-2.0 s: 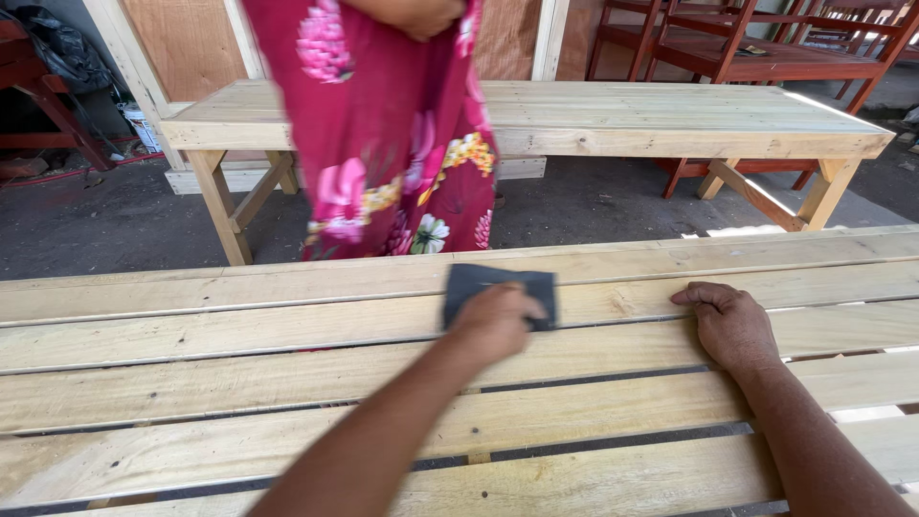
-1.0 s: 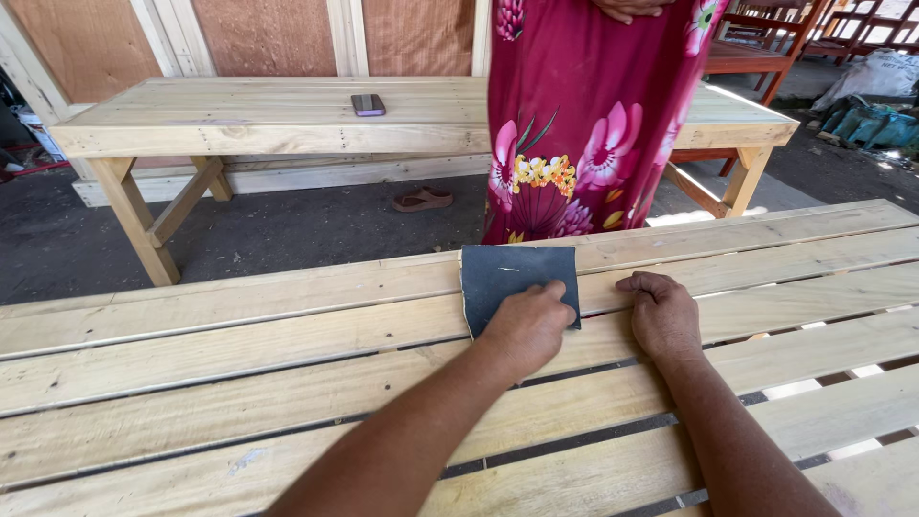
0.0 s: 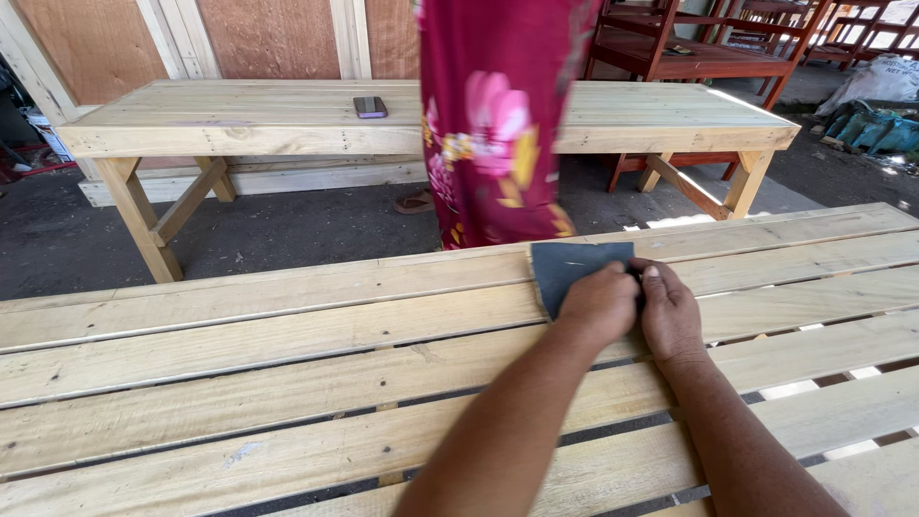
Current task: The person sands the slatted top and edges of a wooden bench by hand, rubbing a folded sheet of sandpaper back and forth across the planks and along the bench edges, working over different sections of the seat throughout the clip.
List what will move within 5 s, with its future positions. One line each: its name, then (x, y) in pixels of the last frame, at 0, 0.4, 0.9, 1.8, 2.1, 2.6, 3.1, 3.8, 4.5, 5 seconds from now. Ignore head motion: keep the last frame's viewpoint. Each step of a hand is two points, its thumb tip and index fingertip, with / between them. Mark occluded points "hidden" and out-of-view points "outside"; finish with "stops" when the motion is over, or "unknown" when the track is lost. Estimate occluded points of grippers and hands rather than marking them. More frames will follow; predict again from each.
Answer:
dark gray folded sandpaper: (580, 276) (507, 283) (366, 302) (162, 329) (201, 323) (198, 303) (380, 280) (359, 279) (297, 288) (361, 288)
left hand: (624, 297)/(629, 301) (536, 321)/(555, 309) (394, 343)/(413, 332) (249, 334)/(241, 306) (272, 303)/(234, 277) (258, 290)/(253, 266) (422, 271)/(411, 247) (403, 274)/(400, 248) (341, 283)/(332, 260) (408, 292)/(407, 266)
right hand: (652, 269)/(633, 266) (617, 270)/(602, 264) (606, 274)/(589, 283) (599, 283)/(591, 285) (580, 292)/(580, 277) (515, 303)/(517, 277) (466, 315)/(467, 289) (467, 311)/(467, 286) (464, 314)/(449, 277) (450, 313)/(439, 273)

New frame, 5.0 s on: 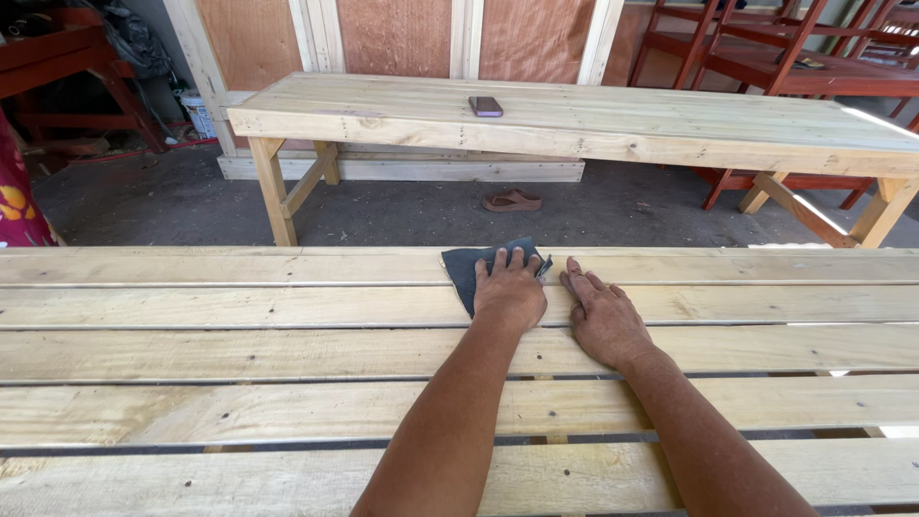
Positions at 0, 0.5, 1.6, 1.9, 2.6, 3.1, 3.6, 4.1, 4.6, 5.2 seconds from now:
dark gray folded sandpaper: (488, 273) (412, 266) (315, 292) (502, 302) (503, 309) (492, 312) (352, 311) (210, 306) (167, 282) (190, 263)
left hand: (535, 281)/(531, 258) (461, 259)/(453, 236) (374, 289)/(367, 263) (547, 312)/(540, 283) (548, 322)/(542, 295) (542, 325)/(528, 295) (408, 304)/(381, 273) (283, 301)/(267, 266) (223, 268)/(213, 243) (246, 255)/(246, 239)
right hand: (576, 306)/(566, 267) (580, 290)/(567, 251) (572, 287)/(568, 246) (577, 276)/(565, 245) (583, 241)/(550, 251) (581, 234)/(546, 253) (559, 233)/(536, 233) (523, 256)/(521, 243) (418, 273)/(432, 258) (381, 267)/(403, 260)

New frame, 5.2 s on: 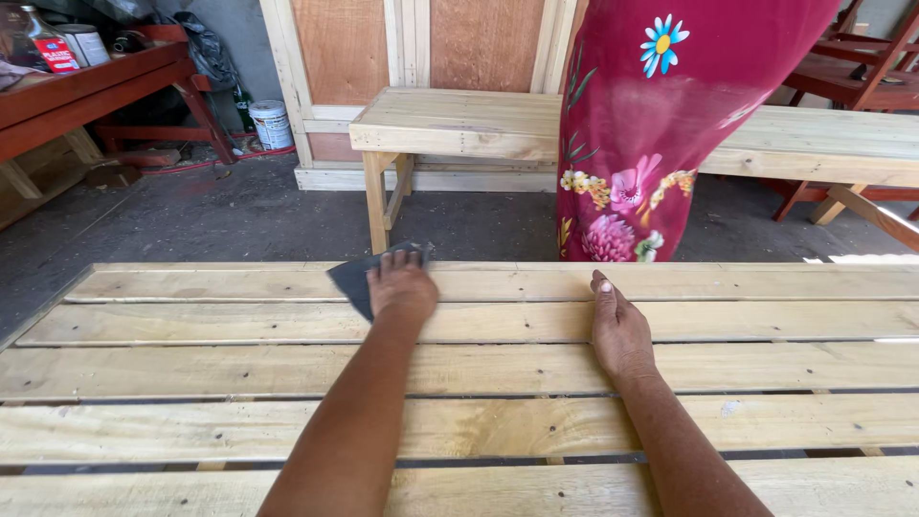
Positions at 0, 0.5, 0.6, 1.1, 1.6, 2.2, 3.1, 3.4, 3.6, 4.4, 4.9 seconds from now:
dark gray folded sandpaper: (375, 277) (476, 279) (397, 280) (487, 276) (508, 274) (476, 285) (329, 288) (522, 300) (335, 302) (421, 316) (372, 314)
left hand: (433, 270)/(420, 252) (516, 280)/(512, 255) (452, 275)/(440, 255) (523, 272)/(521, 251) (549, 291)/(551, 265) (520, 296)/(517, 270) (385, 280)/(367, 263) (569, 312)/(569, 282) (390, 305)/(384, 285) (472, 328)/(460, 290) (422, 320)/(416, 298)
right hand: (602, 283)/(598, 275) (616, 285)/(607, 276) (617, 285)/(608, 275) (618, 282)/(612, 273) (604, 287)/(594, 282) (600, 286)/(583, 287) (592, 282)/(576, 284) (617, 282)/(602, 279) (621, 277)/(603, 274) (620, 268)/(590, 267) (629, 272)/(595, 274)

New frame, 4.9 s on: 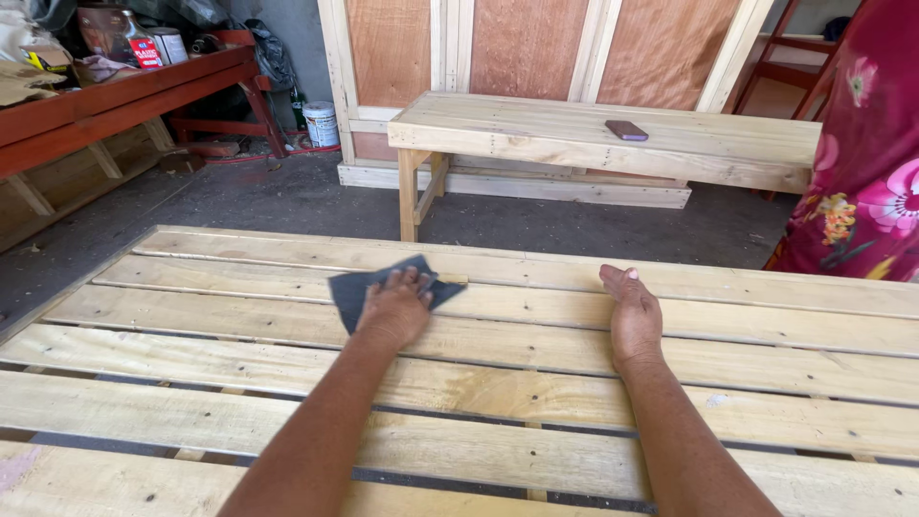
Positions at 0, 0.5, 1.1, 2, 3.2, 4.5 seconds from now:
dark gray folded sandpaper: (388, 290) (537, 281) (502, 212) (412, 256) (355, 249) (478, 258)
left hand: (433, 299)/(430, 280) (517, 265)/(529, 269) (484, 238)/(503, 217) (457, 261)/(446, 235) (385, 261)/(393, 243) (500, 269)/(514, 253)
right hand: (635, 269)/(604, 271) (569, 285)/(560, 263) (556, 277)/(563, 249) (547, 277)/(545, 262) (514, 277)/(534, 266) (512, 265)/(530, 259)

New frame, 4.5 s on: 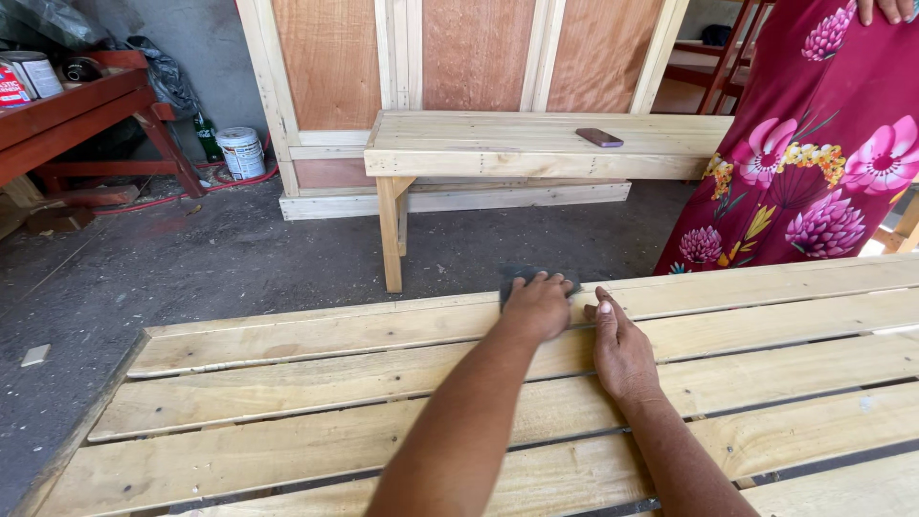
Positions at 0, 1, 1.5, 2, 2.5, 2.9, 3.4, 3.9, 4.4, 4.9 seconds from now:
dark gray folded sandpaper: (534, 292) (269, 320) (196, 326) (262, 318) (434, 315) (166, 344) (203, 332) (336, 314) (396, 313) (192, 347)
left hand: (568, 301)/(569, 281) (329, 319)/(315, 291) (255, 320)/(240, 296) (311, 337)/(291, 310) (463, 336)/(463, 305) (227, 338)/(211, 318) (252, 332)/(245, 323) (365, 327)/(362, 305) (425, 329)/(419, 294) (243, 357)/(235, 325)
right hand: (607, 300)/(602, 287) (546, 304)/(543, 293) (466, 308)/(465, 298) (467, 310)/(463, 314) (481, 300)/(476, 297) (474, 304)/(471, 301) (479, 305)/(475, 305) (476, 307)/(474, 309) (484, 303)/(473, 306) (484, 299)/(476, 305)

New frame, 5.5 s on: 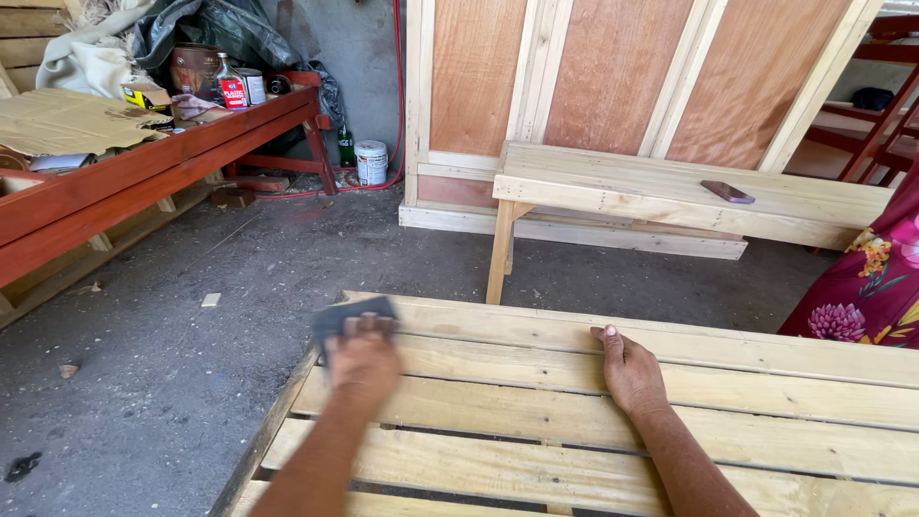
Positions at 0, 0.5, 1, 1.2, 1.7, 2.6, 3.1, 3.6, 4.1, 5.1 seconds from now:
dark gray folded sandpaper: (353, 322) (344, 310) (455, 311) (388, 306) (565, 319) (602, 342) (580, 337) (471, 322) (452, 334) (504, 349)
left hand: (393, 347)/(382, 321) (382, 320)/(379, 300) (477, 331)/(480, 311) (433, 317)/(425, 292) (600, 334)/(597, 318) (631, 367)/(633, 347) (612, 364)/(612, 342) (504, 346)/(503, 321) (469, 360)/(475, 338) (547, 376)/(536, 342)
right hand: (609, 326)/(595, 336) (636, 326)/(610, 332) (678, 331)/(651, 331) (683, 330)/(655, 328) (703, 337)/(671, 328) (723, 356)/(690, 348) (714, 355)/(683, 347) (671, 346)/(650, 345) (626, 353)/(615, 353) (611, 346)/(590, 349)

